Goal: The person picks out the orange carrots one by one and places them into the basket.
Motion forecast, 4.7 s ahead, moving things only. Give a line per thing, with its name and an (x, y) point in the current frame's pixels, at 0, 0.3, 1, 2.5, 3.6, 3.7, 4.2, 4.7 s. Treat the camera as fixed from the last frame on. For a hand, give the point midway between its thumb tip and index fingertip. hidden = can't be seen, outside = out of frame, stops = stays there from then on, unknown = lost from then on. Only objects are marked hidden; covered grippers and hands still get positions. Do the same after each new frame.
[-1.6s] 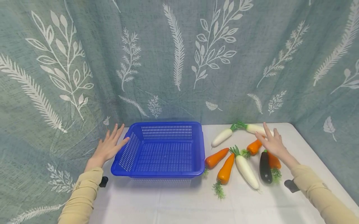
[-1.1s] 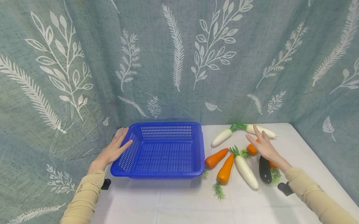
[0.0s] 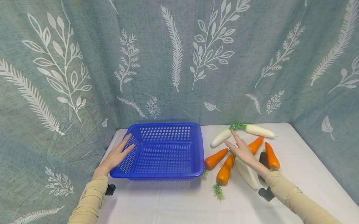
dark orange carrot with green leaves: (215, 159) (215, 159) (215, 159) (213, 157) (213, 156) (213, 155) (215, 152) (220, 143)
right hand: (221, 134) (217, 139) (209, 148) (202, 151) (203, 149) (203, 149) (206, 145) (211, 137)

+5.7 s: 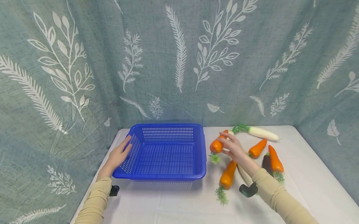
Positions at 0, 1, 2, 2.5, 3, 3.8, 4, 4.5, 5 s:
dark orange carrot with green leaves: (219, 142) (203, 141) (185, 145) (180, 147) (178, 150) (173, 155) (173, 158) (171, 159) (167, 161)
right hand: (211, 135) (197, 134) (179, 138) (174, 141) (171, 143) (164, 150) (163, 151) (164, 157) (160, 161)

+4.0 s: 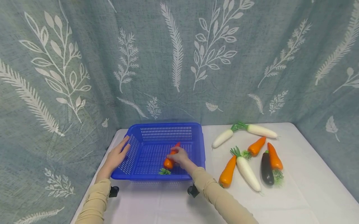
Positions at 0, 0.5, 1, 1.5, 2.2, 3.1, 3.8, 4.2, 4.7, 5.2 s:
dark orange carrot with green leaves: (172, 157) (169, 159) (166, 161) (162, 161) (160, 162) stops
right hand: (162, 151) (163, 157) (159, 161) (157, 163) (156, 163) (156, 163) (156, 158) (157, 155) (158, 149) (164, 148)

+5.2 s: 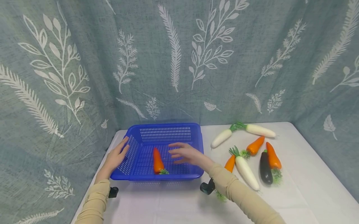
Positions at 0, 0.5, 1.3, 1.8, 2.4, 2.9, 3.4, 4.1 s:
light orange carrot with green leaves: (228, 169) (228, 169) (228, 169) (228, 169) (228, 169) (228, 169) (224, 171) (218, 168)
right hand: (163, 148) (168, 147) (184, 141) (195, 139) (212, 143) (219, 154) (214, 160) (208, 163)

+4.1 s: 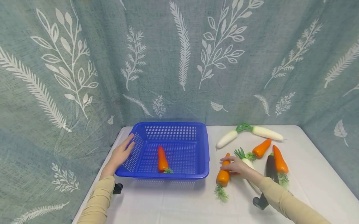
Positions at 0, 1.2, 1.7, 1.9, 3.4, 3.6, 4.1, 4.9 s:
light orange carrot with green leaves: (224, 170) (225, 170) (225, 171) (225, 171) (231, 158) (231, 156) (231, 148) (228, 147)
right hand: (213, 163) (213, 163) (213, 162) (214, 162) (220, 150) (220, 148) (220, 139) (217, 138)

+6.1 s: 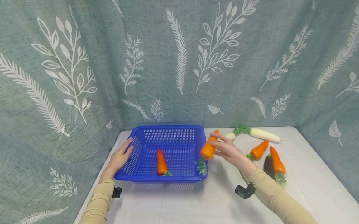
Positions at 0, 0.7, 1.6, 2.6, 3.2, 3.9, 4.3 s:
light orange carrot with green leaves: (210, 146) (198, 146) (186, 148) (180, 156) (174, 159) stops
right hand: (202, 137) (191, 137) (180, 141) (172, 148) (165, 151) (163, 156) (165, 159)

